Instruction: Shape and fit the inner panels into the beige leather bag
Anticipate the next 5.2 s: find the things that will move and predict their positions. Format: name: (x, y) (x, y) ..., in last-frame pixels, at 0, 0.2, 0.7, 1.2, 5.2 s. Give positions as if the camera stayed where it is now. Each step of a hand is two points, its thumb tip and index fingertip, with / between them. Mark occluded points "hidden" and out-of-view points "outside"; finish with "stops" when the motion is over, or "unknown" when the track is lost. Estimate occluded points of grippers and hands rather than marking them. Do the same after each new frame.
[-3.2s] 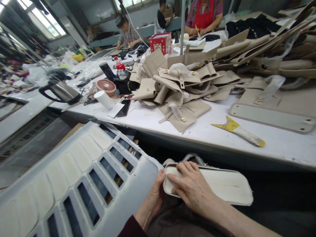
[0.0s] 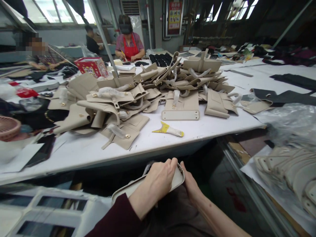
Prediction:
beige leather bag with white base panel: (146, 186) (158, 190) (151, 191) (150, 191) (144, 189)
left hand: (169, 172)/(175, 167) (171, 163)/(175, 163) (172, 163)/(178, 165) (171, 164)/(176, 165) (159, 179)/(166, 164)
right hand: (181, 163)/(171, 174) (178, 171)/(173, 174) (177, 169)/(173, 171) (176, 168)/(176, 178) unknown

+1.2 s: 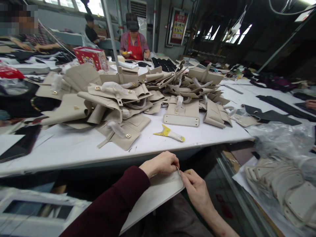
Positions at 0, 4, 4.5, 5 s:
left hand: (174, 169)/(178, 170) (162, 184)/(170, 169) (166, 186)/(170, 170) (168, 185)/(169, 173)

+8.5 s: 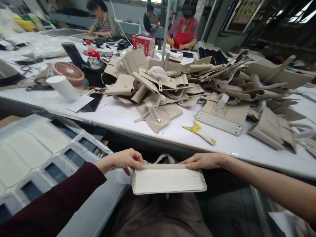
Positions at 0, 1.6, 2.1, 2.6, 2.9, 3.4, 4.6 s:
beige leather bag with white base panel: (169, 180) (167, 177) (165, 176) (163, 176) (166, 178) (167, 177) (169, 179)
left hand: (144, 168)/(143, 167) (195, 188)/(191, 192) (193, 184)/(187, 189) (194, 184)/(189, 189) (194, 185)/(190, 190) (186, 187)/(187, 184) (141, 192)/(134, 184)

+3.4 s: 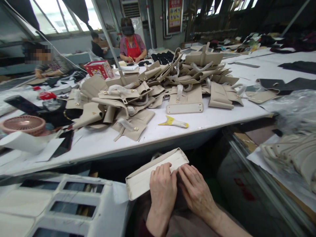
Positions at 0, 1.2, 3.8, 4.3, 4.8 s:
beige leather bag with white base panel: (154, 172) (156, 173) (162, 171) (160, 170) (159, 170)
left hand: (172, 171)/(172, 169) (135, 197)/(127, 195) (189, 134)/(195, 155) (196, 145)/(192, 163) (185, 163)/(191, 162)
right hand: (185, 183)/(178, 170) (152, 207)/(143, 194) unknown

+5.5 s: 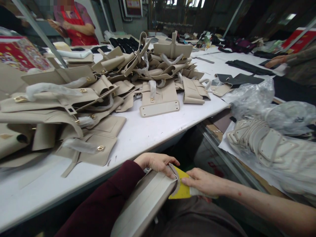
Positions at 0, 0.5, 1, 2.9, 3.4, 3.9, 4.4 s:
beige leather bag with white base panel: (145, 201) (144, 200) (142, 204) (151, 204) (152, 201) stops
yellow scraper with taped handle: (187, 186) (184, 189) (176, 195) (169, 160) (179, 159) (170, 159) (172, 161)
left hand: (176, 181)/(180, 166) (175, 180)/(180, 162) (175, 180)/(179, 154) (163, 167)/(161, 179) (161, 168)/(153, 156) (163, 169)/(160, 163) (163, 167)/(160, 173)
right hand: (181, 180)/(188, 188) (178, 181)/(185, 192) (170, 180)/(173, 198) (162, 167)/(166, 171) (171, 158)/(179, 158) (155, 157)/(164, 153) (156, 158)/(164, 155)

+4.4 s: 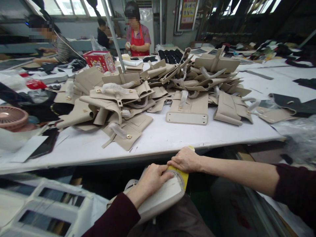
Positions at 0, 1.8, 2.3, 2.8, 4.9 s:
beige leather bag with white base panel: (156, 199) hidden (140, 202) (145, 205) (148, 195)
yellow scraper with taped handle: (183, 172) (113, 195) (115, 197) (122, 197) outside
right hand: (169, 162)/(177, 163) (85, 210)/(107, 193) (87, 208)/(109, 192) (95, 206)/(117, 194) outside

